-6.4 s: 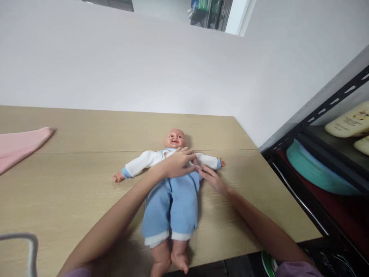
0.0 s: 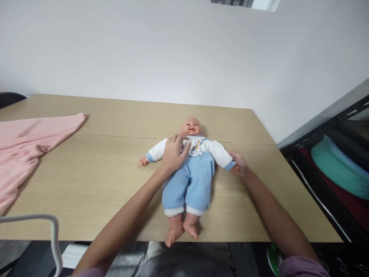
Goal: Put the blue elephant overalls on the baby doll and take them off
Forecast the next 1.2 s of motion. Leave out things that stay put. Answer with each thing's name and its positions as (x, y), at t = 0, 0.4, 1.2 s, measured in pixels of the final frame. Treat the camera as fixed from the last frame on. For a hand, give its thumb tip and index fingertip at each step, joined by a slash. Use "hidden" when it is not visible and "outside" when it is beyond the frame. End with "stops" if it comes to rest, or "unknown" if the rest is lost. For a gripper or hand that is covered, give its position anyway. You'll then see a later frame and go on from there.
left hand: (190, 144)/(188, 142) (173, 155)/(173, 157) (169, 147)/(165, 148)

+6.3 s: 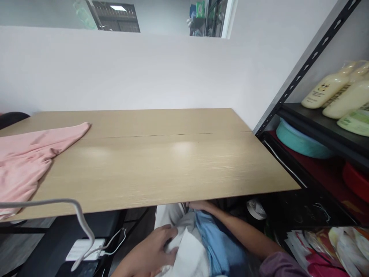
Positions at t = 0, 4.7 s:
baby doll: (187, 252) (184, 186)
blue elephant overalls: (218, 245) (219, 213)
left hand: (176, 251)/(177, 250) (159, 126)/(184, 127)
right hand: (186, 205)/(187, 209) (196, 167)/(198, 157)

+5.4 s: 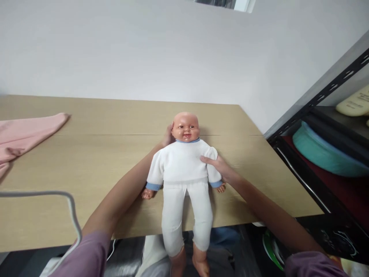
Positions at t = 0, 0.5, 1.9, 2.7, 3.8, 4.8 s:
baby doll: (186, 177) (182, 162) (183, 152) stops
left hand: (173, 121)/(189, 125) (172, 114)/(185, 119) (179, 114)/(186, 115) (179, 115)/(185, 118) stops
right hand: (199, 157)/(199, 152) (204, 157)/(204, 153) (205, 157)/(209, 152) stops

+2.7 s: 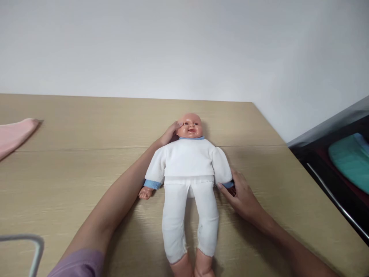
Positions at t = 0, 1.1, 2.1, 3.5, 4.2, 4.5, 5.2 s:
left hand: (184, 123)/(191, 125) (184, 122)/(191, 125) (184, 122)/(190, 125) (176, 116)/(175, 119) (159, 137)/(151, 121) (228, 205)/(187, 147) unknown
right hand: (219, 183)/(222, 172) (219, 183)/(221, 173) (219, 183)/(221, 174) (222, 177)/(232, 161) (234, 179)/(236, 177) (240, 184)/(241, 180) outside

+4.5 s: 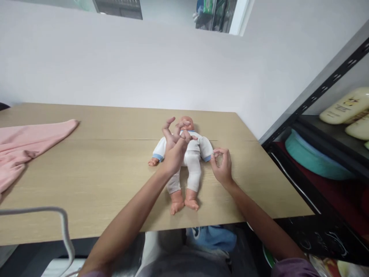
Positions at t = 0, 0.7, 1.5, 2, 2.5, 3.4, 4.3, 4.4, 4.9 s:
left hand: (192, 137)/(177, 116) outside/(169, 259) unknown
right hand: (213, 155)/(214, 153) (230, 213)/(232, 213) (230, 218)/(230, 220) (230, 263)/(227, 275) (226, 275)/outside (222, 262)/(219, 269) (213, 251)/(210, 256) (213, 251)/(211, 258) (222, 257)/(222, 264)

